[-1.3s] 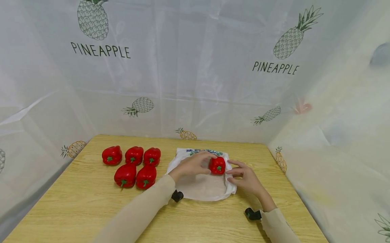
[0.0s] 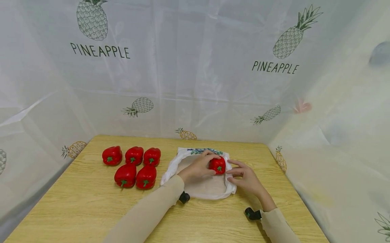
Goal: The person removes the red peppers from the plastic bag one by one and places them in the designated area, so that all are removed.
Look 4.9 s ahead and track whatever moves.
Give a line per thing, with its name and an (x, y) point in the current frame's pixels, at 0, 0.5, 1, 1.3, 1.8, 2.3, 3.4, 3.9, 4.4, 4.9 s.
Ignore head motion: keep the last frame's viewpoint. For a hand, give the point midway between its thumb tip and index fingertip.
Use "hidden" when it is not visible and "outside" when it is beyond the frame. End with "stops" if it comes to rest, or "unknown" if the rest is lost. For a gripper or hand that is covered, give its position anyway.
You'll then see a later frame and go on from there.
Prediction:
red bell pepper: (218, 165) (218, 166) (217, 167) (214, 168) (206, 166) (197, 162) (153, 152) (139, 151) (123, 152) (109, 158)
left hand: (220, 167) (221, 167) (221, 168) (218, 169) (209, 167) (199, 164) (153, 154) (138, 153) (121, 155) (107, 160)

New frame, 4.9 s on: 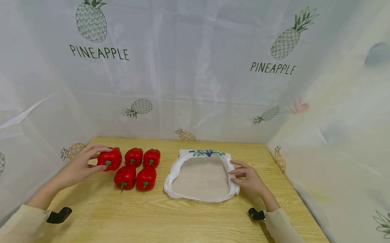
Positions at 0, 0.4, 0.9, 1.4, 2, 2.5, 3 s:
red bell pepper: (109, 159) (102, 165) (101, 171) (103, 175) stops
left hand: (107, 161) (100, 168) (98, 172) (100, 176) (98, 179) stops

